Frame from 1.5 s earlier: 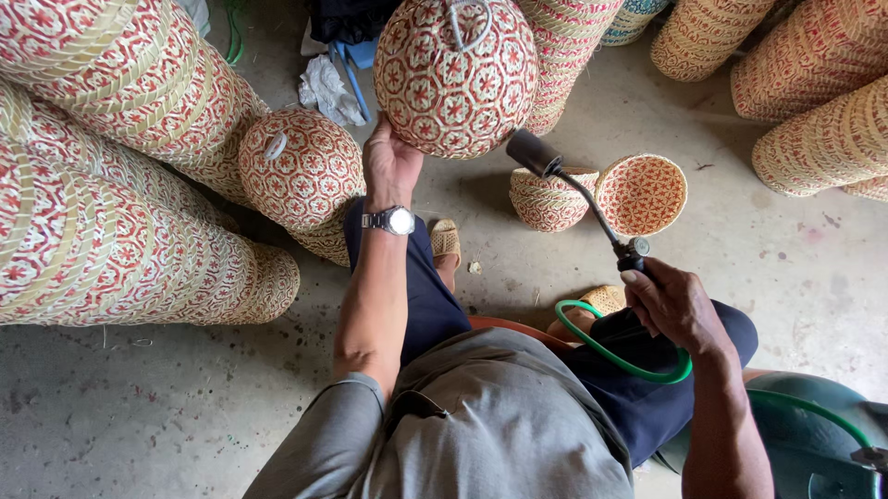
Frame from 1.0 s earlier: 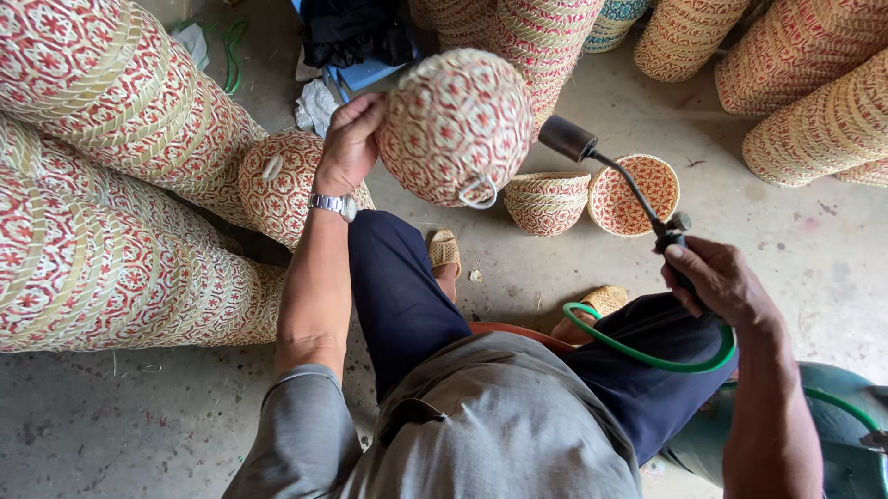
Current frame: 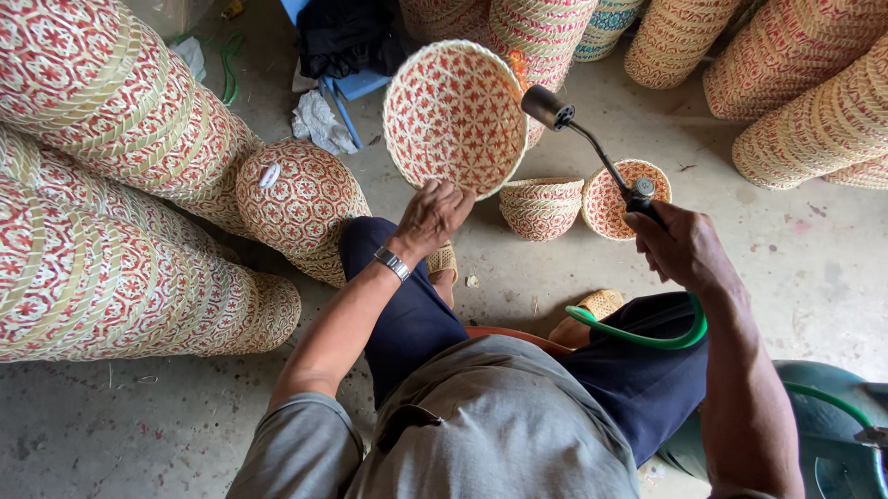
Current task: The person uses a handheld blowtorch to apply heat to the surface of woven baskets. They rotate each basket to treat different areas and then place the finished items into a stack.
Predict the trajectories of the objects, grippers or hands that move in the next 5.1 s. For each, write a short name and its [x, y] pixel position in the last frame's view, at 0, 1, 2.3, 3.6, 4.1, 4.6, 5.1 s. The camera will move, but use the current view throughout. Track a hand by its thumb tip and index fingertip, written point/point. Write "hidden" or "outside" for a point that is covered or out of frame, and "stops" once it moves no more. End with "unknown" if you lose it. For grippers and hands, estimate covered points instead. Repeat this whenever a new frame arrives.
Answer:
handheld gas blowtorch: [612, 171] [650, 148] [516, 228] [553, 221] [580, 208] [600, 195] [576, 196]
red-patterned woven basket with loop: [455, 121] [547, 208] [468, 135] [423, 127] [441, 132] [456, 133] [488, 146]
green gas hose: [644, 341] [600, 313] [571, 335] [581, 343] [603, 347] [618, 347] [592, 340]
left hand: [465, 202]/[468, 191] [539, 243]/[520, 195] [436, 197]/[423, 174] [414, 197]/[398, 183] [401, 179]/[405, 169] [405, 169]/[408, 160] [441, 177]/[441, 168]
right hand: [630, 215]/[638, 239] [617, 210]/[632, 212] [544, 271]/[553, 266] [569, 266]/[577, 266] [597, 255]/[602, 262] [618, 240]/[622, 260] [584, 237]/[593, 244]

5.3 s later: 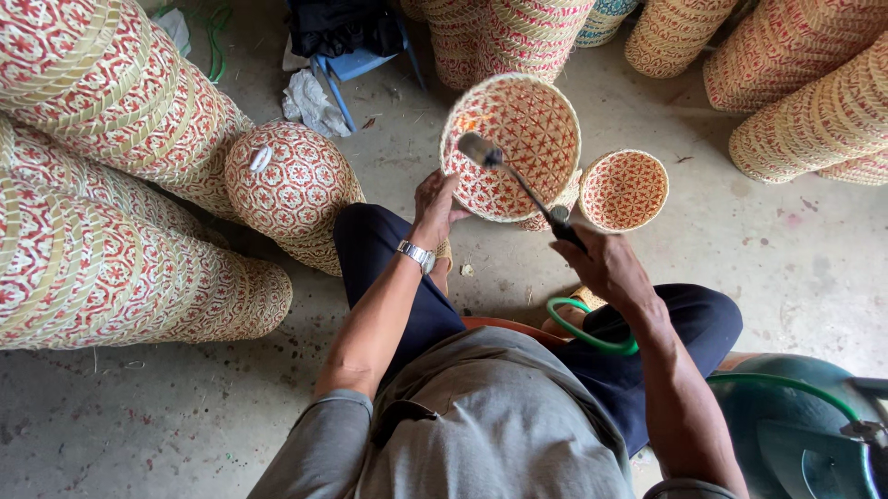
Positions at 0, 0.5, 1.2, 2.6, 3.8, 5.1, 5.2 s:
handheld gas blowtorch: [540, 205] [558, 204] [617, 200] [618, 191] [618, 191] [459, 150] [417, 124]
red-patterned woven basket with loop: [511, 147] [493, 148] [450, 138] [312, 68] [257, 145] [279, 165] [278, 170]
green gas hose: [586, 337] [594, 344] [629, 356] [595, 352] [591, 349] [552, 281] [535, 248]
left hand: [456, 174]/[461, 168] [440, 171]/[439, 166] [403, 101]/[399, 98] [297, 125]/[241, 111] [224, 196]/[221, 151] [269, 158]/[205, 128] [279, 195]/[215, 181]
right hand: [557, 248]/[566, 244] [582, 256]/[587, 255] [645, 243]/[646, 271] [630, 240]/[620, 243] [629, 243]/[621, 245] [492, 176]/[507, 200] [452, 143]/[473, 165]

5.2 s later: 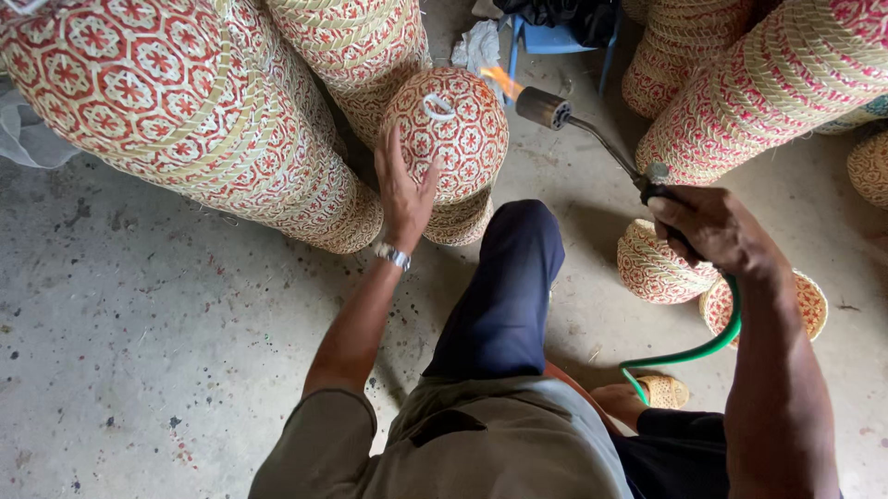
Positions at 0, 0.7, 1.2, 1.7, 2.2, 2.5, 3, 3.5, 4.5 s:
handheld gas blowtorch: [624, 164] [579, 124] [594, 214] [456, 195] [654, 238] [839, 318] outside [868, 373] [794, 348]
red-patterned woven basket with loop: [669, 251] [669, 251] [669, 251] [669, 251] [669, 251] [669, 251] [669, 251] [671, 273] [665, 322]
red-patterned woven basket with loop: [660, 270] [660, 270] [660, 270] [660, 270] [660, 270] [660, 270] [660, 270] [667, 295] [716, 344]
green gas hose: [687, 356] [661, 301] [657, 383] [588, 373] [655, 414] [692, 451] [709, 444] [735, 429] [664, 431]
left hand: [440, 161]/[395, 124] [455, 302]/[446, 277] [482, 301]/[480, 279] [484, 303]/[483, 289] [481, 299]/[479, 280] [544, 291]/[549, 267] [648, 315]/[663, 293] [653, 293]/[677, 270] [680, 355]/[677, 354]
right hand: [654, 201]/[660, 232] [618, 151]/[645, 179] [629, 259]/[628, 254] [485, 238]/[509, 226] [669, 300]/[684, 290] [806, 377]/[788, 391] [869, 443]/[850, 431] [836, 410]/[816, 414] [704, 365]/[741, 381]

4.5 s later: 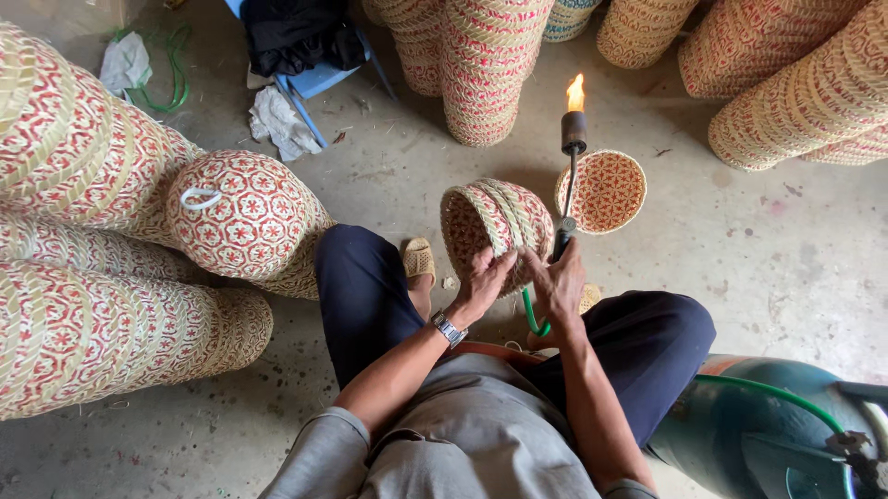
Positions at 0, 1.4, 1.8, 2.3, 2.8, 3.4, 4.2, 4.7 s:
handheld gas blowtorch: [569, 198] [601, 211] [629, 209] [579, 250] [549, 259] [569, 248] [566, 241] [557, 239]
red-patterned woven basket with loop: [483, 238] [427, 170] [418, 181] [397, 133] [383, 129] [387, 145] [398, 179] [416, 167]
red-patterned woven basket with loop: [518, 231] [466, 278] stops
green gas hose: [533, 319] [538, 311] [548, 319] [545, 346] [542, 359] [562, 365] [585, 368] [582, 370]
left hand: [513, 255]/[516, 254] [406, 202]/[404, 188] [355, 187]/[370, 190] [312, 143]/[331, 150] [282, 139]/[313, 117] [285, 125]/[315, 128] [371, 148]/[357, 157] [374, 163]/[373, 180]
right hand: [523, 252]/[561, 245] [575, 260]/[587, 263] [596, 266]/[600, 268] [584, 299]/[587, 312] [569, 312]/[572, 321] [586, 306]/[593, 322] [589, 286]/[598, 293] [582, 287]/[593, 298]

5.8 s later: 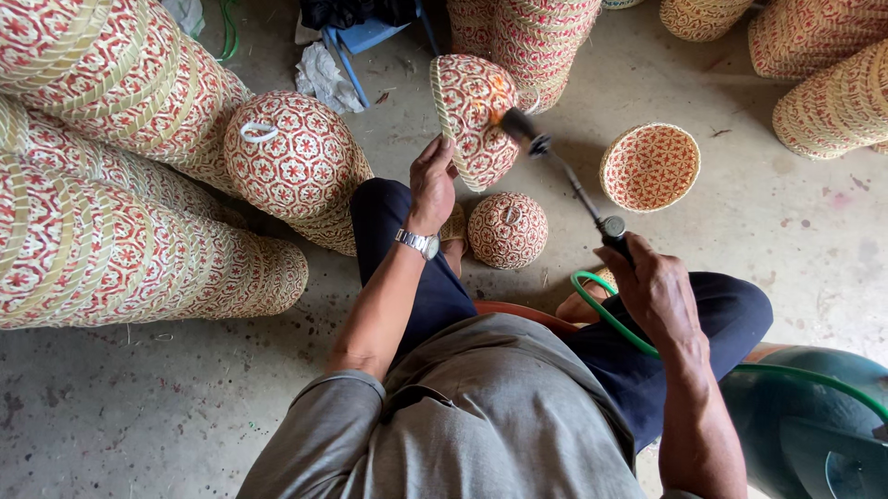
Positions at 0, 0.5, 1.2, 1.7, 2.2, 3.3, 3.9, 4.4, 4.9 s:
handheld gas blowtorch: [586, 200] [570, 224] [614, 208] [619, 210] [645, 201] [640, 194] [630, 183] [647, 170] [652, 139]
red-patterned woven basket with loop: [473, 119] [464, 110] [456, 95] [456, 86] [453, 83] [475, 112] [479, 97] [454, 76] [490, 103]
green gas hose: [608, 317] [607, 321] [615, 328] [619, 335] [632, 342] [657, 337] [648, 333] [660, 331] [674, 326]
left hand: [446, 143]/[456, 132] [419, 137]/[429, 123] [390, 138]/[405, 125] [379, 128]/[388, 113] [371, 113]/[380, 98] [405, 103]/[411, 97] [444, 113]/[457, 111] [467, 161]/[477, 145] [484, 195]/[492, 185]
right hand: [602, 256]/[617, 257] [600, 273]/[611, 268] [625, 259]/[630, 278] [642, 259]/[643, 282] [666, 249]/[661, 272] [670, 239]/[679, 264] [651, 236]/[657, 254] [665, 224]/[673, 229] [667, 192]/[679, 192]

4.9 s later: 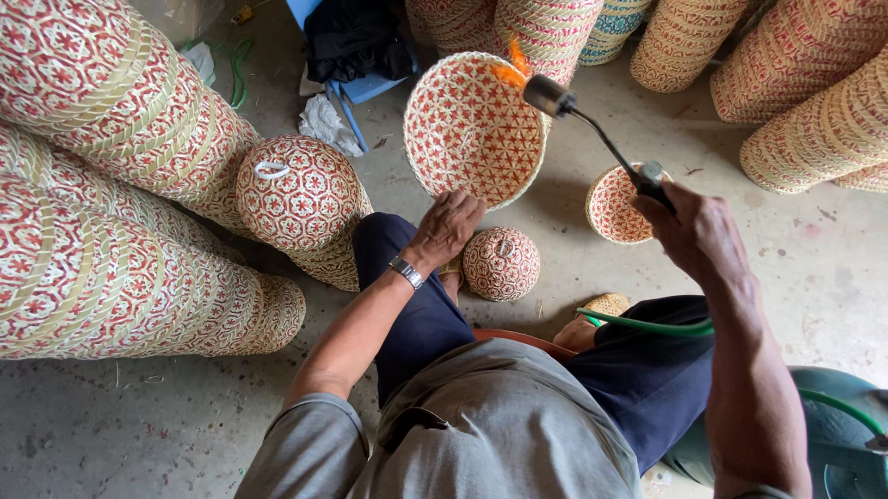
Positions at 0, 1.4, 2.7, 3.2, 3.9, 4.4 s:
handheld gas blowtorch: [619, 157] [626, 167] [537, 226] [575, 197] [598, 179] [614, 216]
red-patterned woven basket with loop: [475, 130] [540, 238] [420, 134] [430, 134] [464, 164] [458, 156]
green gas hose: [652, 327] [619, 323] [573, 333] [596, 328] [634, 335] [643, 351]
left hand: [472, 215]/[479, 205] [473, 235]/[480, 222] [416, 200]/[403, 187] [419, 204]/[408, 193] [418, 203]/[421, 194] [398, 169]/[402, 179]
right hand: [635, 202]/[647, 203] [620, 211]/[627, 216] [562, 273]/[578, 275] [591, 248]/[606, 248] [621, 227]/[630, 234] [641, 248]/[649, 276]

